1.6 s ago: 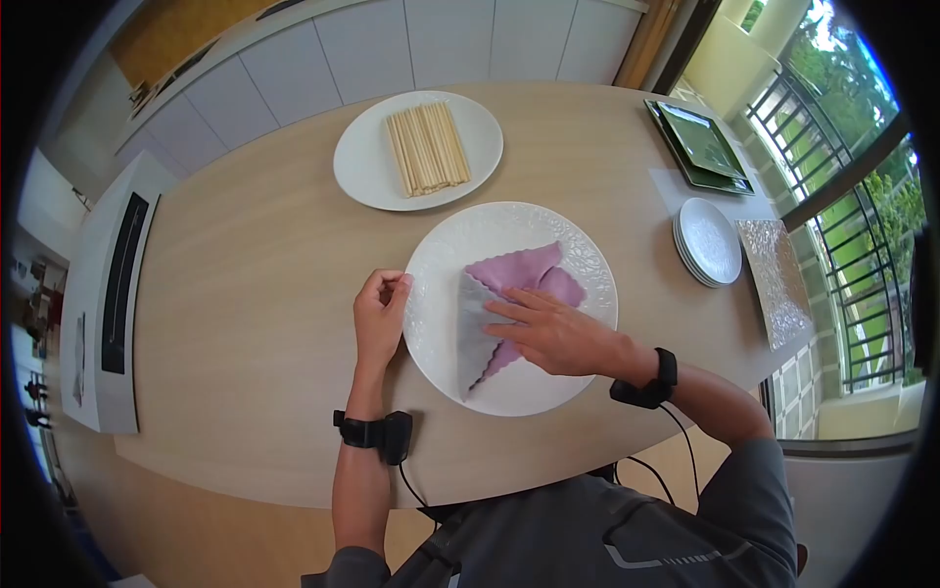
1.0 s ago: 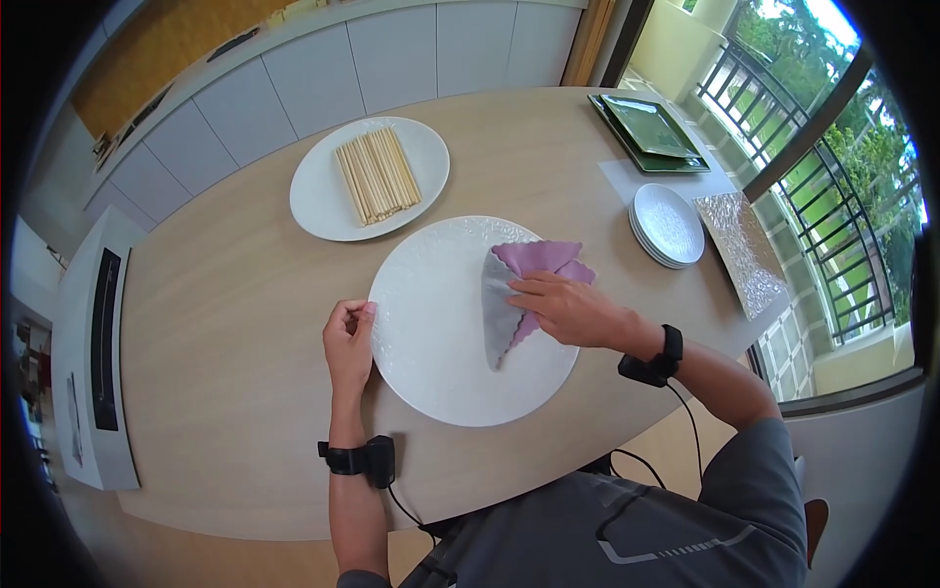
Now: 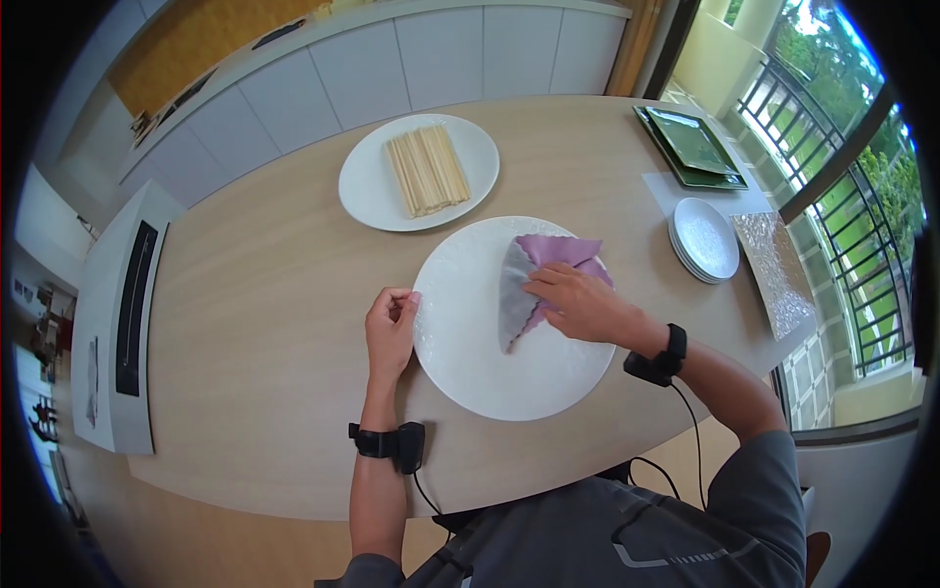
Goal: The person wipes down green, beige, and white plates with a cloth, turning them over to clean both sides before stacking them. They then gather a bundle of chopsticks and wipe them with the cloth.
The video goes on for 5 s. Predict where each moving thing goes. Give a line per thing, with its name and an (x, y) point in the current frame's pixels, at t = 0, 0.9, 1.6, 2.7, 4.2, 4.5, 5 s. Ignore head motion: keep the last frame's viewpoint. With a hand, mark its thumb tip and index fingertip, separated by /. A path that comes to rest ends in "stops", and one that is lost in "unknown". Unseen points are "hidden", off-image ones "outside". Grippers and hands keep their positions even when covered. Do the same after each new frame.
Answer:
purple and gray cloth: (546, 284) (479, 301) (532, 343) (541, 322) (546, 322) (486, 311) (509, 271)
right hand: (550, 314)/(530, 290) (484, 333)/(467, 308) (538, 368)/(524, 353) (553, 334)/(554, 326) (541, 348)/(544, 343) (484, 359)/(485, 350) (520, 297)/(495, 275)

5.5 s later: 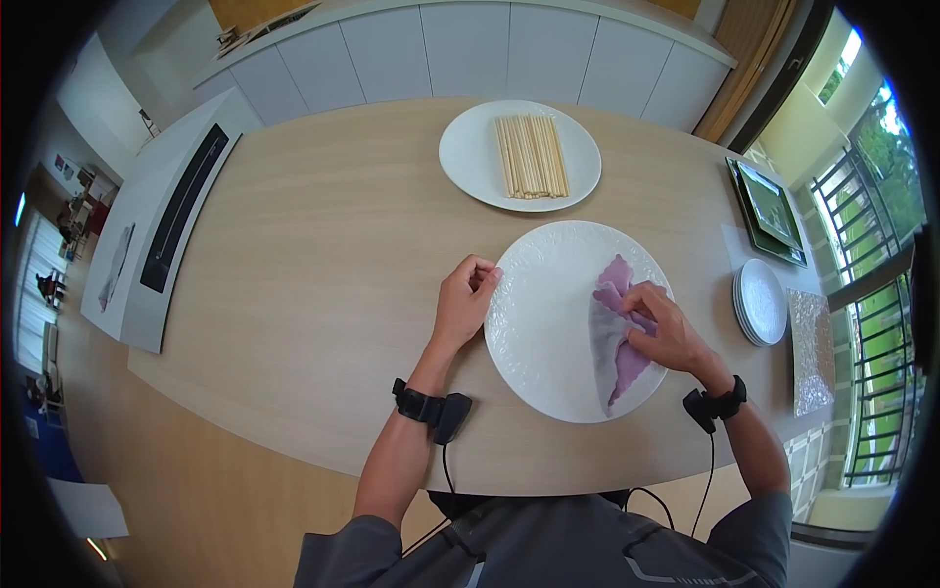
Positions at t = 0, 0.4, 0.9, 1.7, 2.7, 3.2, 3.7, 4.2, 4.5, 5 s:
purple and gray cloth: (621, 326) (619, 327) (559, 313) (600, 344) (617, 300) (606, 360) (536, 304) (615, 275) (631, 321) (547, 345)
right hand: (634, 334)/(625, 312) (623, 347)/(616, 320) (575, 338)/(548, 307) (616, 368)/(586, 350) (620, 321)/(613, 285) (623, 383)/(598, 366) (549, 340)/(515, 308) (623, 295)/(603, 262) (652, 341)/(626, 328) (576, 373)/(542, 364)

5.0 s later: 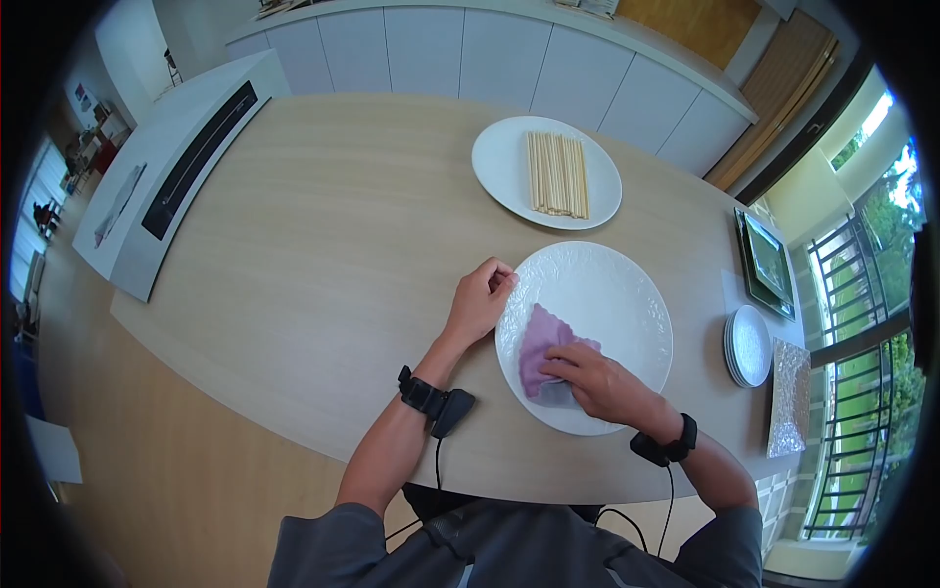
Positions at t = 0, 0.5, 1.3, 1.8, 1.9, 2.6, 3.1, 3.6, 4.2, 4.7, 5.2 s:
purple and gray cloth: (555, 354) (599, 301) (552, 373) (576, 283) (595, 284) (597, 383) (536, 370) (674, 341) (667, 361) (669, 368) (675, 370)
left hand: (516, 277)/(511, 278) (516, 278)/(510, 278) (511, 273)/(507, 278) (506, 267)/(507, 277) (507, 269)/(507, 277) (509, 271)/(507, 277) (511, 275)/(509, 277) (515, 278)/(511, 277) (507, 286)/(503, 297) (520, 278)/(513, 288) (532, 279)/(517, 286)
right hand: (578, 384)/(548, 371) (607, 322)/(596, 303) (563, 387)/(538, 371) (584, 298)/(564, 269) (602, 298)/(583, 270) (612, 415)/(590, 399) (557, 391)/(532, 376) (688, 337)/(692, 303) (674, 328)/(669, 324) (669, 344)/(666, 331) (680, 344)/(675, 328)

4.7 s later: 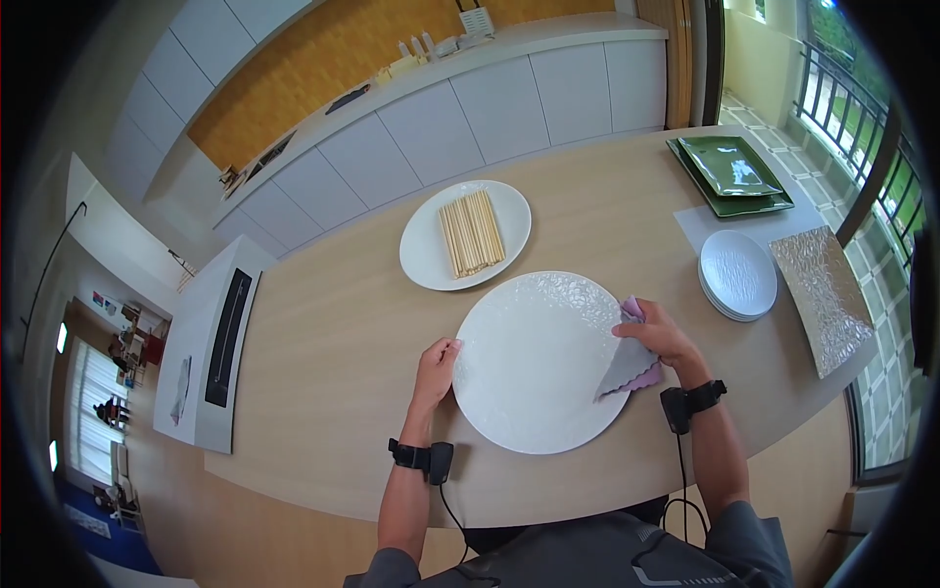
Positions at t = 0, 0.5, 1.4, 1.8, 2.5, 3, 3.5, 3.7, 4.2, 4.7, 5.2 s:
large round white embossed plate: (543, 362) (551, 358) (547, 355) (542, 351) (485, 333) (443, 306) (420, 304) (420, 302) (410, 302) stops
purple and gray cloth: (632, 353) (641, 352) (632, 342) (624, 330) (543, 273) (566, 233) (432, 268) (429, 266) (449, 303) (429, 279) (426, 328)
left hand: (458, 341)/(463, 350) (466, 337)/(464, 347) (542, 456)/(538, 388) (535, 452)/(544, 393) (477, 417)/(482, 381) (432, 385)/(436, 372) (411, 378)/(423, 375) (412, 380)/(422, 370) (401, 376)/(409, 358) stops
right hand: (616, 331)/(615, 319) (628, 326)/(622, 311) (619, 315)/(617, 305) (607, 302)/(606, 289) (520, 231)/(528, 233) (580, 191)/(578, 189) (434, 297)/(440, 254) (451, 283)/(437, 245) (450, 330)/(447, 309) (433, 317)/(433, 292) (432, 362)/(425, 338)

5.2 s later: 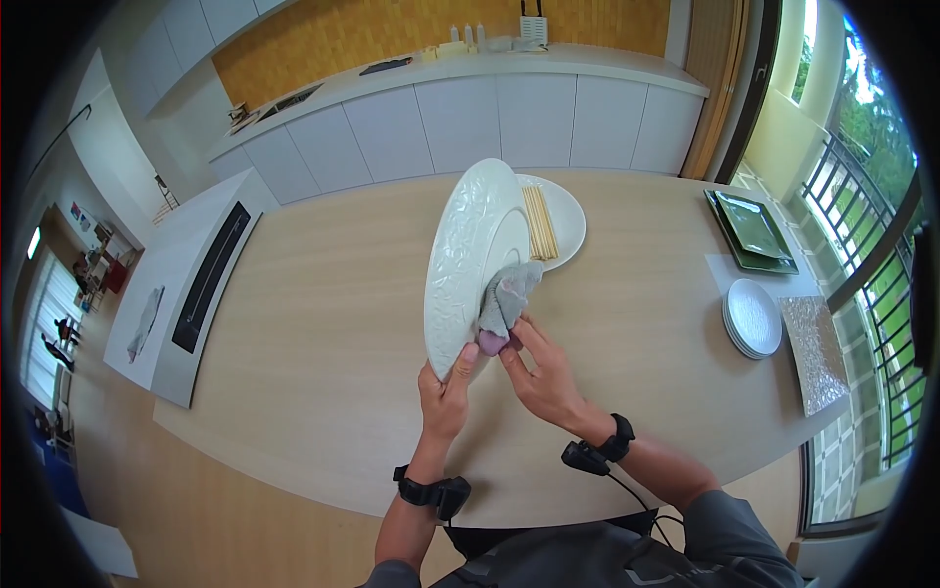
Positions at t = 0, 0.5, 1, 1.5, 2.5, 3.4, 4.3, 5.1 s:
purple and gray cloth: (505, 306) (511, 283) (502, 270) (492, 311) (519, 309) (504, 299) (494, 283) (495, 226)
right hand: (504, 344)/(502, 316) (509, 321)/(510, 291) (504, 315)/(500, 286) (496, 360)/(485, 330) (515, 319)/(511, 301) (506, 339)/(507, 288) (503, 325)/(496, 279) (509, 265)/(496, 214)

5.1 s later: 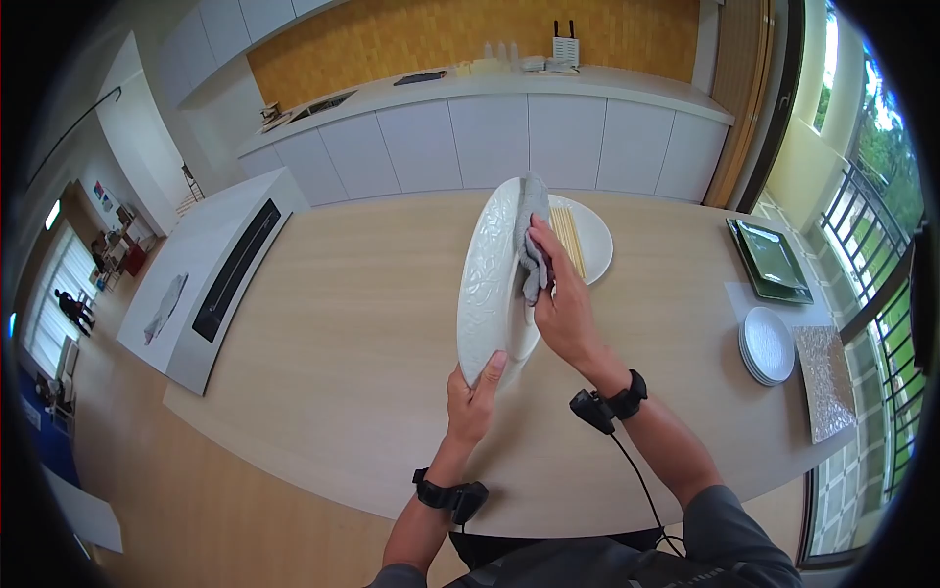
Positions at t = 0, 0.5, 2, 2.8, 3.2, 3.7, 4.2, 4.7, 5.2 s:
large round white embossed plate: (504, 284) (508, 286) (533, 291) (584, 314) (617, 331) (633, 351) (631, 358) (627, 360) (618, 363)
purple and gray cloth: (533, 243) (552, 295) (598, 339) (626, 332) (668, 356) (686, 382) (690, 388) stops
left hand: (498, 357)/(500, 343) (498, 355)/(501, 340) (517, 365)/(519, 358) (562, 393)/(568, 358) (583, 412)/(609, 374) (584, 430)/(628, 396) (602, 438)/(625, 405) (549, 363)/(544, 350) (529, 352)/(523, 341)
right hand: (543, 282)/(536, 232) (552, 313)/(555, 279) (614, 330)/(597, 307) (652, 285)/(616, 301) (696, 296)/(656, 329) (700, 329)/(666, 342) (689, 349)/(675, 358) stops

